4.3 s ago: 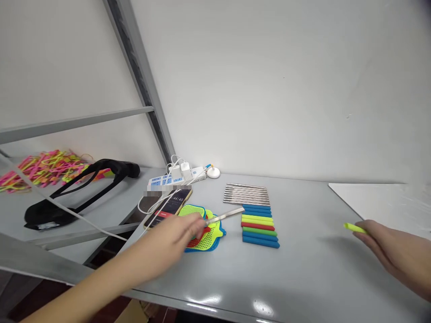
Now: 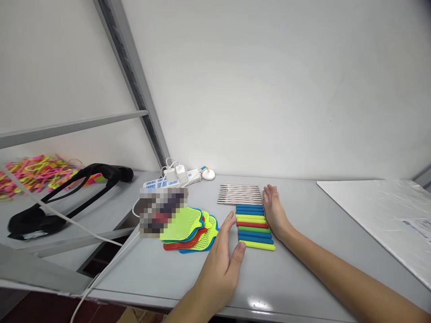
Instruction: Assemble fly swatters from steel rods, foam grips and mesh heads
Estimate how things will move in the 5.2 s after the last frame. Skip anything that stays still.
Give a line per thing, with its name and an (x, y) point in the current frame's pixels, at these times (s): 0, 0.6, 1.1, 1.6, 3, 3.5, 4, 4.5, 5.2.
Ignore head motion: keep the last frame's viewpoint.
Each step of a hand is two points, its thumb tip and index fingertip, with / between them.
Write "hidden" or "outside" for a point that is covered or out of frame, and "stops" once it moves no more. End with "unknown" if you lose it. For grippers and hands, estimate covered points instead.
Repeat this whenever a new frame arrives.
left hand: (241, 243)/(236, 218) (249, 259)/(242, 228) (256, 251)/(248, 222) (257, 246)/(249, 223) (251, 239)/(238, 213) (248, 236)/(236, 213) (250, 240)/(238, 215) (243, 264)/(243, 238) (243, 269)/(253, 264)
right hand: (275, 189)/(268, 183) (285, 208)/(273, 197) (278, 207)/(269, 195) (277, 209)/(272, 198) (264, 266)/(267, 233) (260, 261)/(267, 229) (260, 261)/(267, 228) (291, 262)/(292, 237) (301, 265)/(301, 243)

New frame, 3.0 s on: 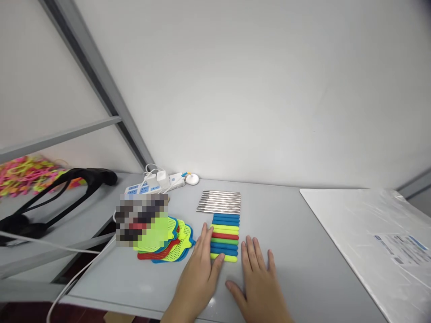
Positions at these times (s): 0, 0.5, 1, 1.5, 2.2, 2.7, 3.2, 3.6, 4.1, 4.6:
yellow-green foam grip: (228, 258) (228, 258) (228, 258) (228, 258) (228, 258) (228, 262) (234, 269) (229, 271) (198, 263) (219, 266)
telescopic steel rod: (222, 191) (222, 191) (222, 191) (222, 191) (222, 191) (222, 191) (220, 193) (218, 189) (242, 231) (242, 257)
left hand: (220, 254)/(212, 227) (216, 252)/(209, 227) (217, 255)/(211, 229) (205, 281)/(210, 255) (203, 289)/(213, 284) (206, 285)/(214, 269) (204, 280)/(214, 264) (207, 284)/(212, 264) (184, 275)/(188, 266) (216, 276)/(219, 270)
right hand: (229, 279)/(240, 245) (226, 274)/(240, 241) (227, 274)/(239, 241) (256, 276)/(263, 250) (264, 279)/(270, 255) (241, 218)/(241, 214) (210, 191)/(212, 193) (209, 190)/(211, 188) (241, 228)/(245, 222) (244, 246)/(243, 249)

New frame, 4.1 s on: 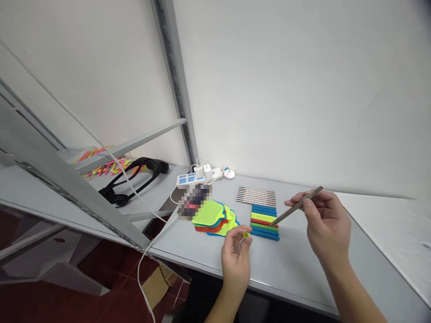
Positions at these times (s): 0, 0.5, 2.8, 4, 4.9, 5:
yellow-green foam grip: (245, 236) (261, 243) hidden (175, 253) (211, 239) (227, 232)
telescopic steel rod: (296, 206) (301, 222) (268, 231) (172, 231) (223, 217) (242, 213)
yellow-green mesh swatter head: (209, 214) (209, 214) (209, 214) (204, 215) (285, 203) (300, 204)
left hand: (247, 235)/(247, 231) (268, 243)/(269, 241) unknown
right hand: (304, 198)/(305, 195) (310, 209)/(309, 210) (253, 220)/(258, 238) (201, 229)/(201, 212) (293, 211)/(287, 213) (307, 212)/(303, 213)

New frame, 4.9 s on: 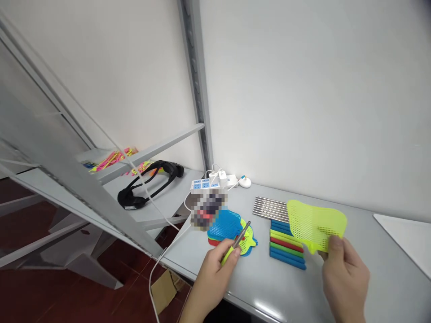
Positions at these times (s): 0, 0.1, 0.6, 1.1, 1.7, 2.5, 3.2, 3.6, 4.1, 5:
yellow-green foam grip: (227, 257) (247, 250) hidden hidden hidden hidden (286, 242) (280, 260) (281, 266) outside
telescopic steel rod: (242, 234) (265, 232) (303, 201) (308, 213) (310, 213) (308, 217) (306, 228) (315, 236) (316, 243) outside
yellow-green mesh swatter head: (317, 225) (336, 228) (363, 203) (370, 217) (368, 219) (371, 219) (352, 218) (352, 216) (352, 223) outside
left hand: (239, 248)/(244, 256) (260, 244)/(263, 255) (291, 205)/(289, 209) (293, 217)/(293, 214) (295, 217)/(295, 212) (294, 221)/(296, 215) (303, 230)/(299, 245) (308, 238)/(309, 255) (316, 244)/(313, 264) outside
right hand: (329, 238)/(319, 238) (349, 241)/(340, 240) (353, 203)/(350, 216) (352, 218)/(349, 231) (352, 220)/(348, 232) (355, 221)/(351, 236) (337, 223)/(336, 240) (330, 224)/(334, 246) (319, 227)/(320, 242) outside

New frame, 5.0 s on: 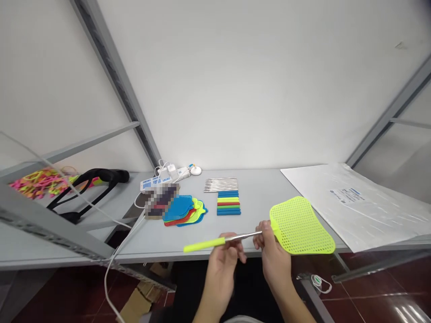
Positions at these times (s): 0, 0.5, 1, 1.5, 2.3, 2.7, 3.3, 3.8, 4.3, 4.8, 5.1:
yellow-green foam grip: (204, 244) (193, 285) (141, 305) (178, 298) (162, 303) (183, 298) (118, 299) (129, 299) (101, 310) (141, 293) (162, 288)
telescopic steel rod: (244, 236) (248, 290) (237, 280) (266, 292) (276, 270) (294, 287) (281, 277) (275, 277) (272, 265) (304, 261) (321, 262)
yellow-green mesh swatter head: (301, 227) (325, 314) (335, 279) (372, 311) (421, 271) outside outside outside outside outside outside
left hand: (231, 244)/(238, 240) (246, 278)/(241, 309) (201, 279)/(202, 312) (235, 284)/(236, 315) (218, 276)/(218, 306) (237, 278)/(237, 306) (180, 268)/(173, 302) (221, 268)/(221, 298) (202, 259)/(198, 292) (191, 263)/(200, 292) (203, 263)/(207, 292)
right hand: (264, 224)/(262, 242) (249, 277)/(252, 302) (275, 256)/(284, 277) (241, 279)/(246, 306) (270, 256)/(275, 279) (242, 278)/(249, 301) (275, 262)/(287, 287) (251, 264)/(254, 290) (278, 246)/(289, 273) (298, 242)/(308, 266) (277, 249)/(283, 270)

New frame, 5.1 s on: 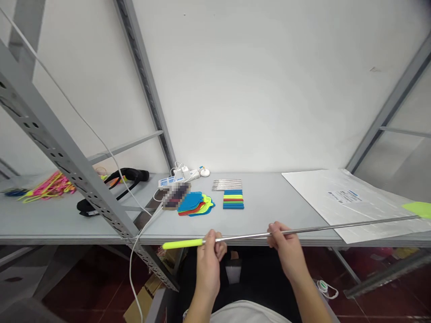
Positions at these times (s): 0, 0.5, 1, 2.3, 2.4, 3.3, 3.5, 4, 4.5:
yellow-green foam grip: (182, 244) (154, 239) (123, 243) (166, 239) (166, 239) (217, 242) (232, 240) (247, 227) (283, 193)
telescopic steel rod: (303, 230) (280, 235) (246, 232) (237, 235) (238, 237) (248, 237) (260, 234) (263, 219) (284, 181)
yellow-green mesh swatter head: (420, 210) (425, 227) (398, 218) (313, 234) (317, 238) (282, 232) (293, 228) (298, 198) (287, 155)
left hand: (213, 230)/(215, 252) (188, 227)/(185, 249) (152, 230)/(149, 250) (189, 228)/(198, 236) (189, 227)/(196, 234) (223, 227)/(235, 239) (223, 227)/(232, 230) (244, 222)/(248, 241) (240, 207)/(245, 209)
right hand: (271, 224)/(276, 242) (269, 224)/(276, 247) (306, 213)/(313, 235) (291, 217)/(273, 212) (297, 220)/(278, 212) (257, 220)/(241, 213) (274, 215)/(256, 210) (266, 199)/(250, 199) (274, 188)/(280, 192)

